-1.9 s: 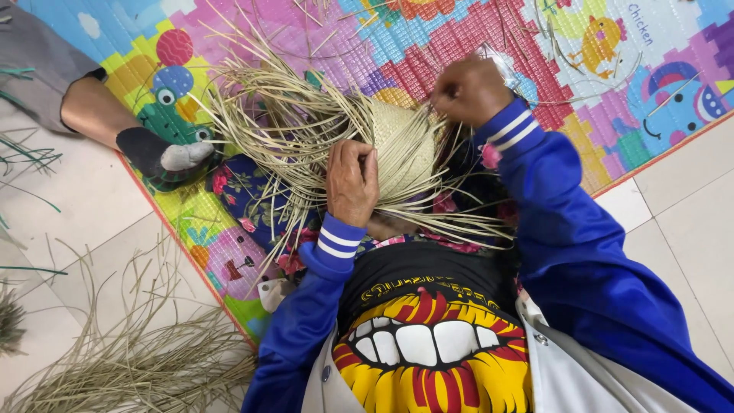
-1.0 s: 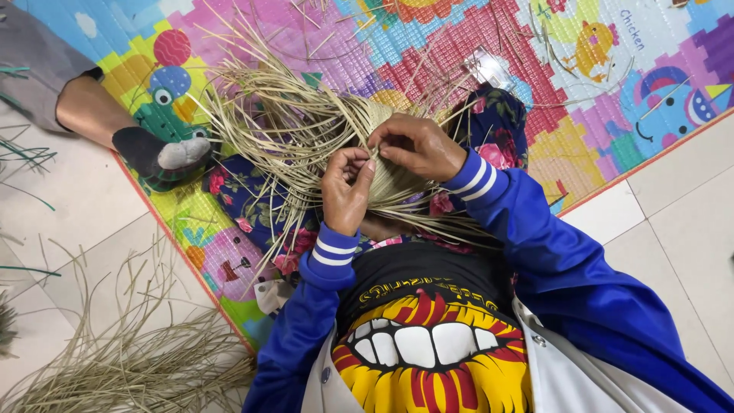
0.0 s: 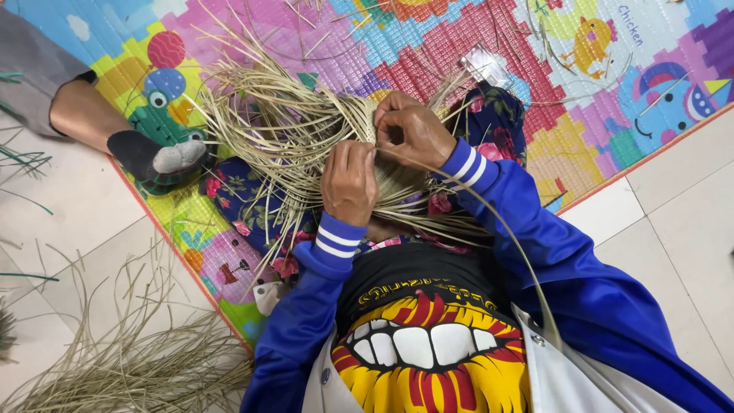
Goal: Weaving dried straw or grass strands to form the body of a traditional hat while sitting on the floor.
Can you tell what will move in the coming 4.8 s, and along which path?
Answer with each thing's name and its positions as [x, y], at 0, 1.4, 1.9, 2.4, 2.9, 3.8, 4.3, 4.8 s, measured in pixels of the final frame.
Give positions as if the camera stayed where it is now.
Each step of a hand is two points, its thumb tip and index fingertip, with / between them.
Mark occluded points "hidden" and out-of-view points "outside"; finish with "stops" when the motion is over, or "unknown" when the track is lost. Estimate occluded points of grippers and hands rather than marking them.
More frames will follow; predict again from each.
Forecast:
left hand: [369, 148]/[371, 149] [366, 149]/[365, 147] [367, 150]/[362, 144] [368, 146]/[369, 146] [373, 141]/[364, 142] [363, 135]/[359, 141] [369, 139]/[352, 137] [362, 163]/[364, 154]
right hand: [375, 146]/[383, 143] [386, 152]/[376, 161] [370, 138]/[375, 138] [377, 143]/[387, 138] [481, 79]/[483, 81] [403, 108]/[404, 86] [422, 136]/[419, 136] [386, 158]/[399, 139]

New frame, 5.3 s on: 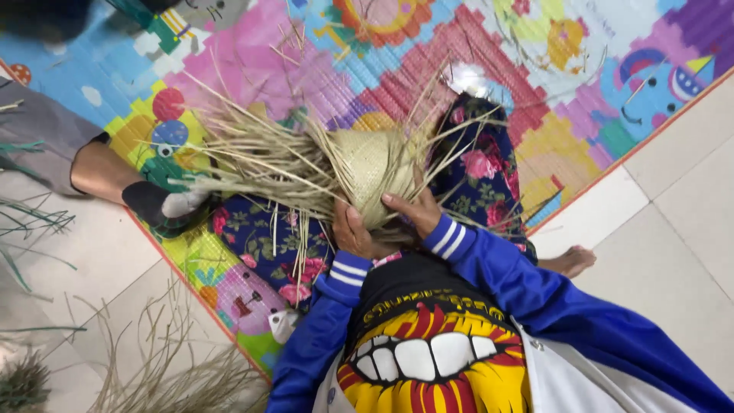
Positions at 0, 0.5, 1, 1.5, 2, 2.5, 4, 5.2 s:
partly woven straw hat: [367, 174] [361, 177] [361, 175] [369, 177] [364, 166] [359, 165] [331, 176] [344, 175]
left hand: [352, 211]/[343, 187] [354, 218]/[340, 204] [355, 214]/[349, 212] [360, 221]/[356, 216] [339, 196]/[343, 197] [345, 224]/[339, 214] [327, 209]/[321, 205] [345, 218]/[339, 210]
right hand: [378, 198]/[400, 161] [475, 126]/[508, 100] [363, 212]/[353, 197] [365, 224]/[364, 219] [348, 225]/[330, 214] [355, 196]/[363, 189] [355, 171]/[343, 164] [343, 206]/[350, 197]

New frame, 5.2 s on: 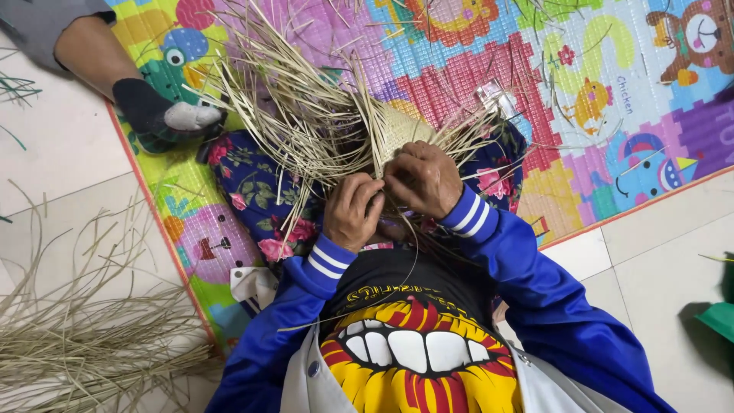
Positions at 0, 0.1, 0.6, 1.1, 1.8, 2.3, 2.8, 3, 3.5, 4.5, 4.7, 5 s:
left hand: [382, 192]/[383, 182] [378, 186]/[380, 183] [377, 172]/[369, 171] [374, 178]/[370, 172] [374, 182]/[375, 176] [377, 176]/[381, 175] [379, 174]/[379, 173] [380, 169]/[378, 168] [376, 177]/[370, 169] [375, 177]/[376, 171] [378, 181]/[380, 169] [382, 184]/[382, 173]
right hand: [384, 179]/[392, 173] [385, 179]/[392, 175] [509, 120]/[513, 120] [443, 143]/[441, 134] [389, 171]/[388, 167] [387, 170]/[395, 170] [382, 174]/[395, 172] [414, 153]/[419, 155] [551, 99]/[557, 104] [382, 166]/[384, 159] [383, 170]/[393, 167] [385, 170]/[394, 169]

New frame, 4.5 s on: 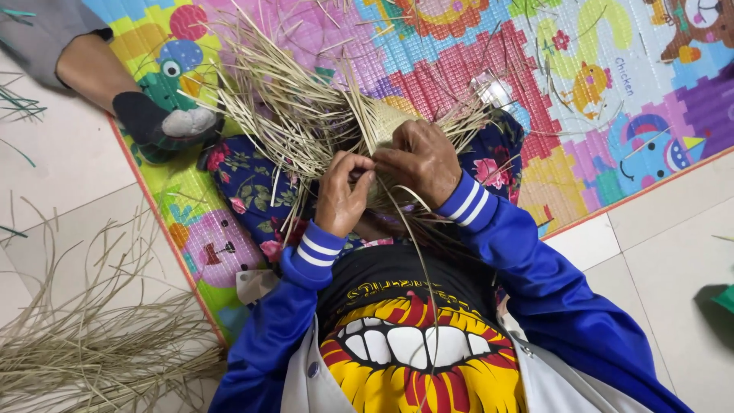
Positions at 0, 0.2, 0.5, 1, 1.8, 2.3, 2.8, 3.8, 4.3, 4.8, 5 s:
right hand: [374, 161]/[377, 154] [377, 165]/[387, 161] [379, 165]/[388, 164] [379, 167]/[387, 166] [544, 98]/[541, 99] [386, 180]/[418, 101] [357, 187]/[386, 128] [383, 149]/[389, 125] [379, 163]/[377, 145] [379, 164]/[376, 146] [379, 168]/[375, 166]

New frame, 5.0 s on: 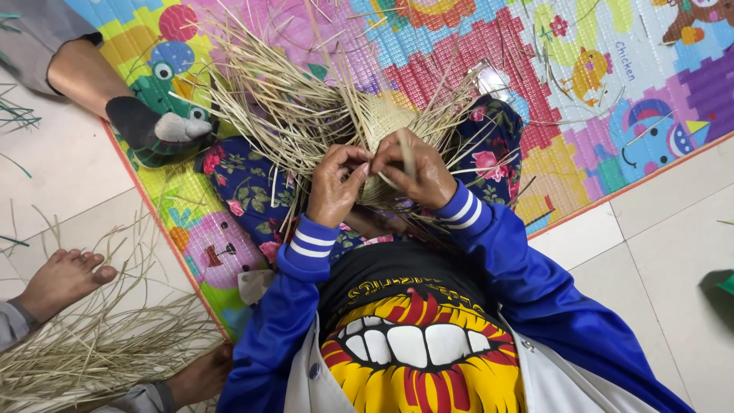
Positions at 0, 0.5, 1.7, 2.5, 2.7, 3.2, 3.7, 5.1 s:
left hand: [370, 164]/[369, 155] [371, 167]/[370, 159] [369, 161]/[361, 146] [367, 159]/[368, 157] [369, 160]/[369, 152] [371, 152]/[372, 151] [372, 145]/[366, 142] [370, 150]/[360, 136]
right hand: [376, 168]/[372, 166] [379, 152]/[379, 149] [505, 92]/[509, 86] [381, 149]/[370, 145] [377, 148]/[378, 144] [379, 149]/[388, 150] [473, 103]/[485, 106] [377, 132]/[380, 109]

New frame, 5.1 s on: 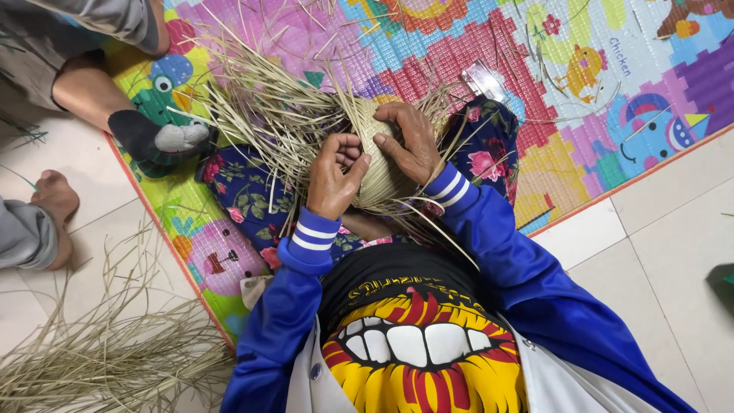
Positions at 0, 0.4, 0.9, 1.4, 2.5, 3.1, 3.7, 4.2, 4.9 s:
left hand: [368, 155]/[357, 142] [368, 155]/[367, 149] [364, 151]/[360, 149] [369, 152]/[369, 149] [373, 148]/[364, 150] [374, 156]/[369, 147] [370, 153]/[370, 150] [376, 159]/[377, 147] [368, 148]/[360, 142]
right hand: [374, 138]/[376, 115] [372, 139]/[370, 132] [378, 173]/[385, 171] [374, 143]/[367, 135] [421, 123]/[427, 122] [433, 105]/[431, 82] [376, 143]/[374, 136] [376, 141]/[387, 142] [481, 92]/[491, 91]

